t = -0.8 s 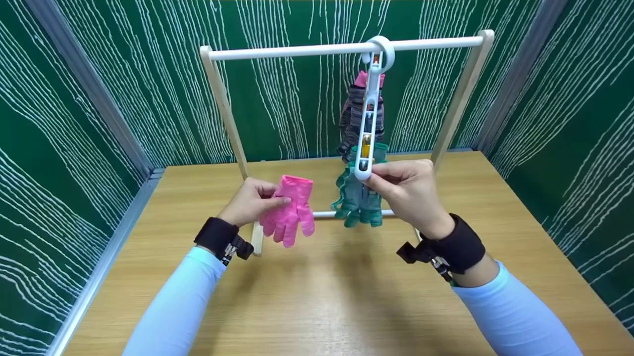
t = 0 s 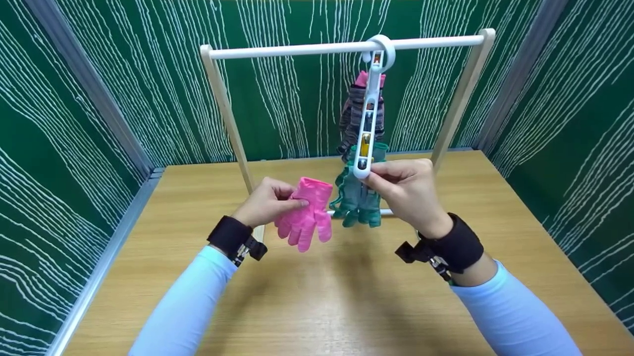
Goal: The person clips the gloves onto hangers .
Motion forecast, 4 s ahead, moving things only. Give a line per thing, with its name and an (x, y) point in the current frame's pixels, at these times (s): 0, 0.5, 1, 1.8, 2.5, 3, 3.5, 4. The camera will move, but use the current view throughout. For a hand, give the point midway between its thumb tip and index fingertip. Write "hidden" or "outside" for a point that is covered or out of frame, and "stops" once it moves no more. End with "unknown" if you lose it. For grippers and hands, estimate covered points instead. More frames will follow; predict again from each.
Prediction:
pink glove: (308, 212) (319, 215) (326, 219) (341, 223) (347, 220) (347, 221) (345, 221) (339, 221)
left hand: (321, 198) (331, 202) (339, 206) (353, 212) (358, 209) (357, 208) (356, 209) (350, 207)
right hand: (375, 171) (373, 170) (371, 168) (370, 168) (369, 171) (369, 172) (366, 177) (364, 178)

